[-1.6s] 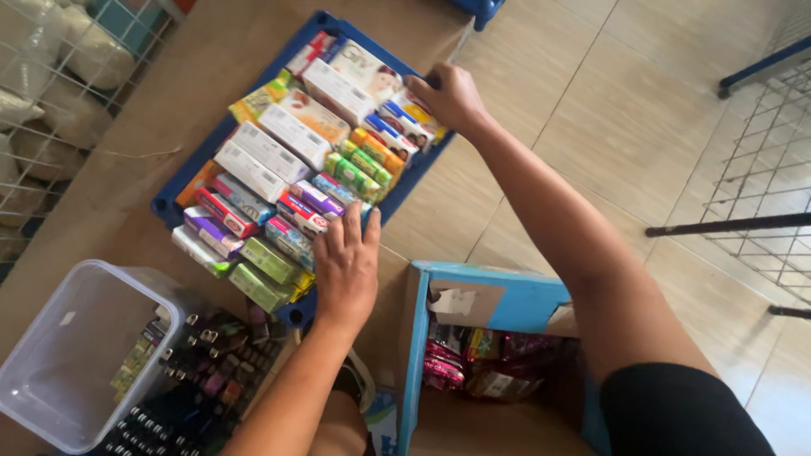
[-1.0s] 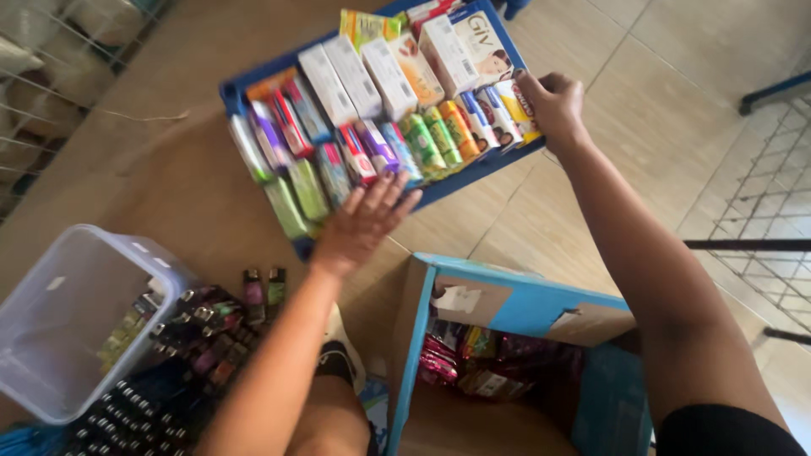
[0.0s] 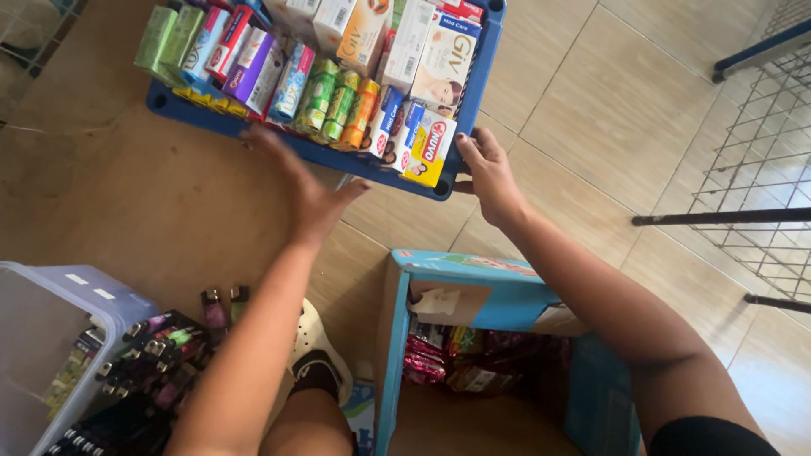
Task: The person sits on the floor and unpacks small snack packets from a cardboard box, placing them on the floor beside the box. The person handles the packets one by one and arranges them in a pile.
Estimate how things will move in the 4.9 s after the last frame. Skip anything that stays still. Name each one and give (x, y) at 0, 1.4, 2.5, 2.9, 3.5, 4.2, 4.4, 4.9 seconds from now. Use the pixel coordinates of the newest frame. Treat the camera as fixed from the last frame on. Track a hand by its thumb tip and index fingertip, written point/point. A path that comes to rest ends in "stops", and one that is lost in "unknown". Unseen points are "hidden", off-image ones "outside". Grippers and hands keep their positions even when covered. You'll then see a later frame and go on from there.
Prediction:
blue plastic tray of soap boxes: (327, 72) (373, 231) stops
blue cardboard box: (509, 361) (529, 436) (526, 370) (520, 368) (504, 361) (500, 362) (514, 404) (505, 372)
left hand: (372, 182)/(255, 124) (446, 329)/(424, 255) (436, 359)/(436, 336) (427, 385)/(425, 381) (395, 379)/(401, 378) (404, 394)/(393, 359) (417, 446)/(392, 405) outside/(416, 416)
right hand: (460, 137)/(454, 132) (584, 382)/(579, 341) outside/(527, 432) (517, 423)/(518, 407) (489, 400)/(497, 386) (478, 419)/(479, 381) (495, 446)/(495, 399) (502, 401)/(513, 386)

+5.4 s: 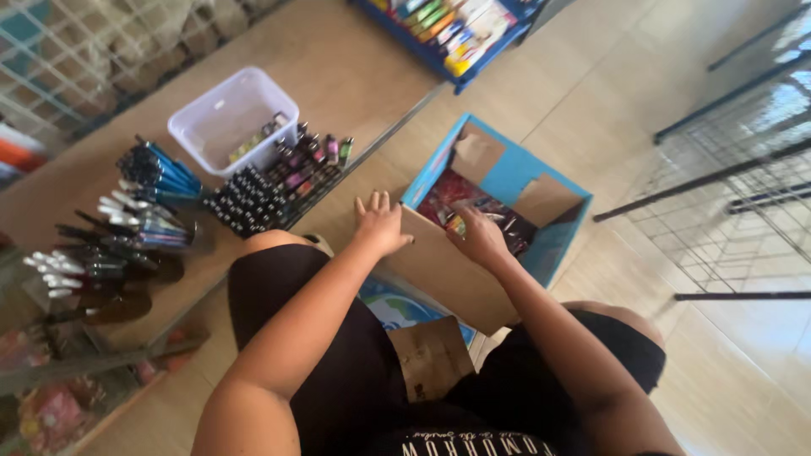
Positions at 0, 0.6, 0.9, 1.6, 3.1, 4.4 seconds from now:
blue cardboard box: (492, 225) (486, 201) stops
left hand: (408, 242)/(393, 204) (383, 228)/(356, 192) (373, 227)/(341, 190) (373, 231)/(342, 195) stops
right hand: (449, 231)/(453, 204) (344, 153)/(351, 138) (340, 154)/(353, 141) (349, 157)/(348, 129) (334, 148)/(344, 139) (337, 165)/(325, 164)

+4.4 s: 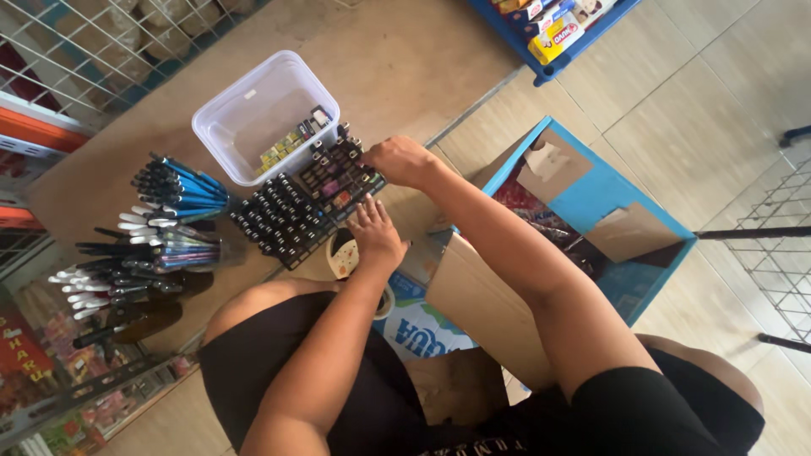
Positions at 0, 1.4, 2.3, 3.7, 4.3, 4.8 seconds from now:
pink lighter: (331, 187) (331, 187) (331, 187) (344, 170) (326, 187) (306, 142)
left hand: (406, 242)/(376, 199) (410, 242)/(376, 202) (408, 242)/(374, 200) (411, 240)/(379, 207) (334, 193)/(337, 190) (307, 153)/(302, 160)
right hand: (379, 166)/(366, 164) (385, 194)/(384, 189) (388, 176)/(379, 166) (356, 199)/(347, 186) (341, 185)/(344, 170) (358, 172)/(351, 167)

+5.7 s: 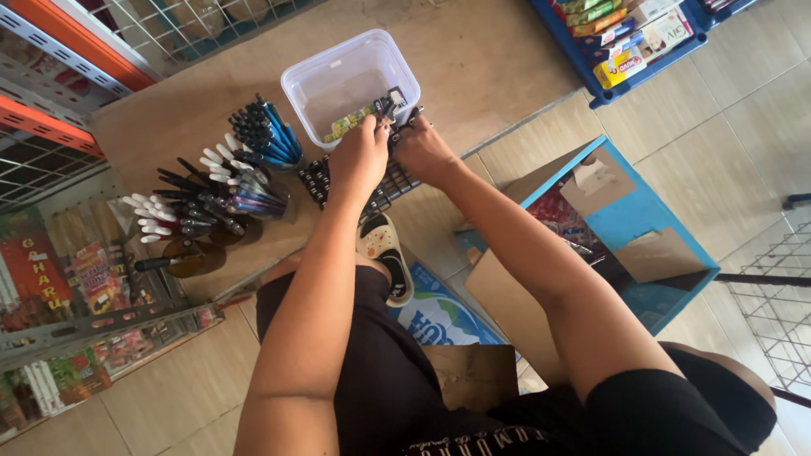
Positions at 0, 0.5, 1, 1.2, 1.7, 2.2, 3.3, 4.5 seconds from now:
blue cardboard box: (589, 256) (589, 256) (589, 256) (589, 256) (589, 256) (589, 256) (576, 260) (549, 280)
pink lighter: (384, 114) (391, 120) (390, 133) (390, 138) (393, 139) hidden hidden hidden
left hand: (386, 125)/(378, 130) (395, 137)/(389, 135) (396, 143)/(381, 129) (398, 145)/(383, 135) (401, 146)/(385, 138) (420, 148)/(403, 144) (510, 260)/(508, 261) (530, 322)/(525, 289)
right hand: (408, 157)/(413, 161) (419, 145)/(420, 117) (435, 170)/(422, 161) (430, 171)/(417, 165) (422, 172)/(412, 172) (417, 173)/(407, 160) (551, 331)/(564, 327) (572, 271)/(567, 263)

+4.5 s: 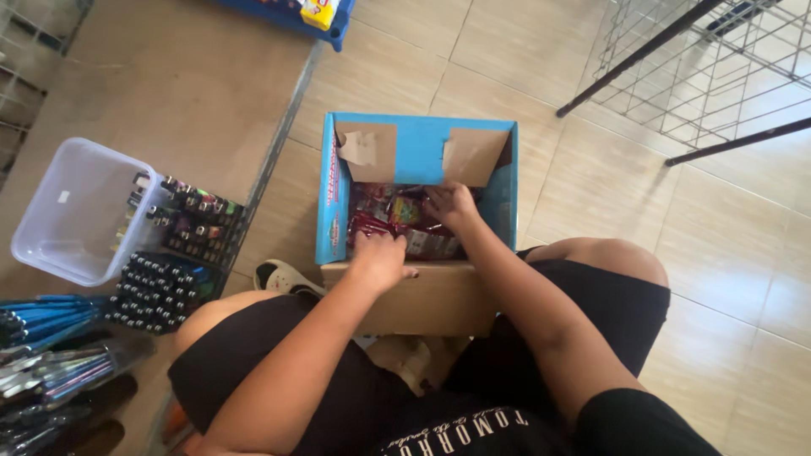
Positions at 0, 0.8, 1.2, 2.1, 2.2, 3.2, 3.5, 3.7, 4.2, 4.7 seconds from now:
blue cardboard box: (418, 218) (416, 198) (416, 201) (415, 194) (417, 191) (423, 205) stops
bunch of pink Rinso sachets: (408, 193) (408, 193) (408, 193) (405, 161) (408, 165) (428, 154) (424, 152) (411, 146) (393, 171) (395, 160)
white So Klin sachet: hidden hidden hidden hidden hidden (452, 165) (442, 195) (433, 188) (488, 142) hidden
left hand: (415, 276)/(396, 248) (418, 283)/(398, 254) (414, 284)/(395, 255) (378, 262)/(358, 231) (379, 262)/(361, 231) (441, 183)/(384, 141) (423, 162)/(423, 149) (412, 157)/(424, 144) (395, 164)/(394, 141) (411, 164)/(382, 138)
right hand: (444, 186)/(437, 182) (441, 121)/(442, 91) (443, 118)/(439, 100) (402, 186)/(404, 148) (401, 188)/(405, 157) (450, 177)/(447, 155) (443, 187)/(436, 162) (434, 176)/(433, 148) (493, 132)/(503, 104) (423, 183)/(428, 153)

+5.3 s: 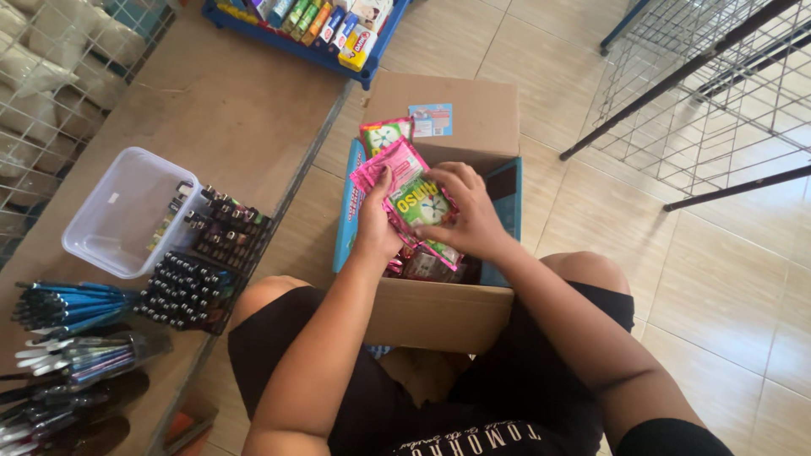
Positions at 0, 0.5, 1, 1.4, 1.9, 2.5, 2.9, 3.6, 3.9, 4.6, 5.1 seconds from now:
bunch of pink Rinso sachets: (408, 193) (415, 188) (427, 189) (444, 213) (425, 192) (403, 189) (410, 176) (438, 223) (439, 207) (404, 204) (405, 196)
left hand: (385, 168)/(411, 162) (398, 180)/(411, 171) (413, 189)/(419, 179) (434, 212)/(445, 205) (379, 174)/(380, 163) (339, 159)/(364, 142) (351, 161)/(378, 151) (428, 206)/(427, 190) (428, 186)/(432, 180) (379, 172)/(368, 160) (357, 164)/(360, 166)
right hand: (423, 224)/(433, 174) (472, 173)/(474, 150) (510, 171)/(504, 151) (477, 181)/(474, 160) (486, 163)/(473, 146) (457, 192)/(449, 181) (469, 163)/(458, 155) (456, 220)/(449, 195) (458, 169)/(455, 152) (417, 215)/(420, 165) (429, 202)/(423, 187)

